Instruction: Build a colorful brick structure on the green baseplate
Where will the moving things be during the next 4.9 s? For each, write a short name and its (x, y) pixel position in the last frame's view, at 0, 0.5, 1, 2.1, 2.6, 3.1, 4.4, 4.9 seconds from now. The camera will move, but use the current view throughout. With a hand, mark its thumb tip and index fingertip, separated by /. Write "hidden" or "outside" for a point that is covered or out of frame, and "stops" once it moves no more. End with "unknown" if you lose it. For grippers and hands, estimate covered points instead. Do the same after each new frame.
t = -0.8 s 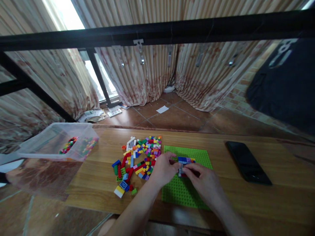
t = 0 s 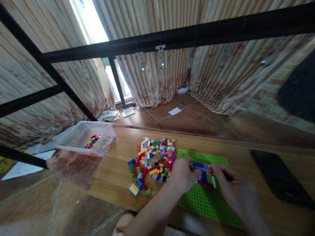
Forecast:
white brick: (133, 191) (133, 191) (133, 191) (133, 191) (133, 191) hidden hidden (188, 161)
long yellow brick: (135, 187) (135, 187) (135, 187) (135, 187) (135, 187) hidden (178, 155) (183, 157)
left hand: (200, 173)/(196, 163) (199, 170)/(195, 162) (147, 148)/(148, 147) (134, 157)/(136, 159) (133, 150)/(133, 153) (133, 150)/(134, 153) (180, 160)/(184, 161) (186, 159)/(186, 159)
right hand: (213, 167)/(211, 169) (208, 159)/(208, 161) (201, 160)/(200, 161) (174, 180)/(170, 178) (141, 200)/(136, 193) (138, 190)/(135, 186) (181, 158)/(178, 156) (191, 155)/(188, 157)

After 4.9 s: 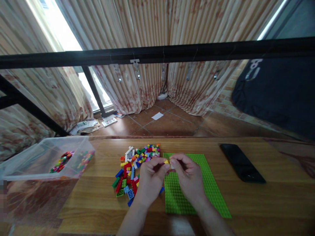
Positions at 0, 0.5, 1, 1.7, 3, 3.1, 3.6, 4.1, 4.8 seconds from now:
white brick: (171, 165) (180, 157) (195, 153) (189, 171) (189, 171) stops
long yellow brick: (166, 162) (164, 164) hidden hidden hidden hidden hidden hidden (173, 163)
left hand: (170, 164)/(170, 164) (167, 163)/(168, 162) (171, 164)/(173, 164) (177, 171)/(178, 175) (183, 169)/(179, 175) (183, 169)/(179, 175) (182, 169)/(178, 173) (181, 169)/(179, 172) (176, 162)/(176, 157)
right hand: (173, 159)/(171, 161) (185, 152)/(182, 149) (198, 157)/(198, 152) (193, 170)/(190, 171) (193, 168)/(190, 166) (193, 169)/(190, 166) (191, 169)/(190, 167) (190, 169)/(190, 167) (198, 159)/(195, 160)

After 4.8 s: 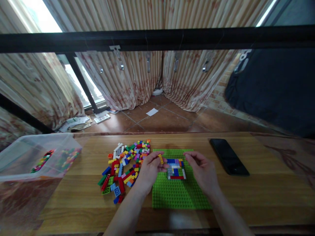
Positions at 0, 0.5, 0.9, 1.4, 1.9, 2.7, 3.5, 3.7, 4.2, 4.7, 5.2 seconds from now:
long yellow brick: (161, 159) (168, 162) (170, 162) (170, 163) (129, 146) (79, 150) (85, 148) (87, 148) (131, 153) (160, 164) (161, 164)
dark green brick: hidden hidden hidden hidden hidden (124, 152) (124, 152) (124, 152) (160, 162) (186, 165) (176, 171)
left hand: (163, 159)/(165, 153) (171, 162)/(170, 157) (175, 166)/(175, 163) (174, 165)/(176, 166) (134, 144)/(136, 150) (74, 147)/(84, 151) (80, 145)/(88, 150) (82, 145)/(90, 150) (130, 150)/(133, 148) (160, 162)/(163, 161) (167, 164)/(167, 166)
right hand: (186, 155)/(184, 156) (171, 169)/(169, 158) (170, 170)/(167, 160) (172, 166)/(168, 161) (164, 154)/(163, 148) (128, 155)/(131, 153) (129, 152)/(128, 152) (129, 154)/(128, 153) (166, 167)/(162, 160) (191, 169)/(187, 166) (180, 176)/(177, 174)

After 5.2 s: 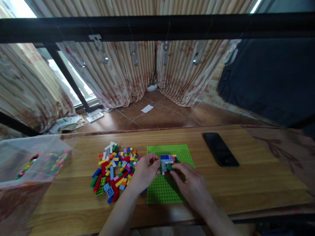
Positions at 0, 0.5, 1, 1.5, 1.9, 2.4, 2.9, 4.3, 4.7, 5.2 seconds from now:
long yellow brick: (155, 161) (156, 161) (156, 162) (156, 163) (157, 164) (157, 165) (169, 162) (173, 164) stops
left hand: (160, 161)/(161, 163) (162, 163)/(162, 164) (162, 163)/(163, 165) (162, 163)/(163, 165) (162, 164)/(163, 166) (160, 157)/(160, 159) (169, 162)/(170, 159) (166, 162)/(163, 154) stops
right hand: (173, 171)/(171, 170) (173, 172)/(171, 170) (169, 176)/(168, 174) (171, 172)/(167, 167) (169, 171)/(166, 167) (181, 163)/(176, 159) (173, 169)/(170, 163) (177, 165)/(175, 167) (177, 165)/(175, 167) (177, 162)/(177, 163)

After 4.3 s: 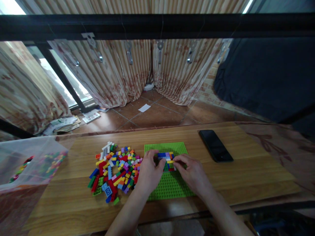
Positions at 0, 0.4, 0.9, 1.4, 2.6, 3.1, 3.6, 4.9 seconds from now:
small blue brick with orange piece: hidden hidden hidden hidden hidden (150, 171) (153, 173) (141, 182)
left hand: (163, 160)/(160, 152) (165, 160)/(161, 152) (165, 160)/(162, 153) (158, 154)/(157, 150) (131, 147)/(132, 144) (149, 156)/(150, 158) (155, 171)/(155, 167) (136, 164)/(141, 162)
right hand: (174, 162)/(172, 164) (174, 162)/(172, 164) (174, 160)/(174, 161) (180, 153)/(180, 157) (141, 192)/(142, 187) (152, 177)/(148, 170) (154, 176)/(150, 170) (145, 183)/(138, 180)

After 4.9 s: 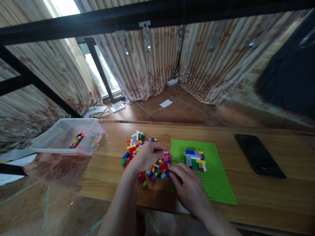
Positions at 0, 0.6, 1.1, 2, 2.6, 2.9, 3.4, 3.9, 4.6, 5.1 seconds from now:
left hand: (165, 154)/(169, 153) (160, 158)/(164, 156) (160, 159)/(166, 160) (166, 155)/(168, 156) (166, 152)/(168, 152) (165, 153)/(167, 152) (166, 152)/(167, 154) (164, 151)/(165, 153) (158, 149)/(160, 149) (152, 147)/(154, 149)
right hand: (172, 173)/(166, 169) (169, 169)/(164, 165) (160, 174)/(155, 171) (210, 159)/(203, 156) (207, 160)/(200, 159) (209, 158)/(202, 157) (199, 152)/(199, 151) (202, 151)/(201, 150) (195, 167)/(190, 152) (192, 168)/(188, 158)

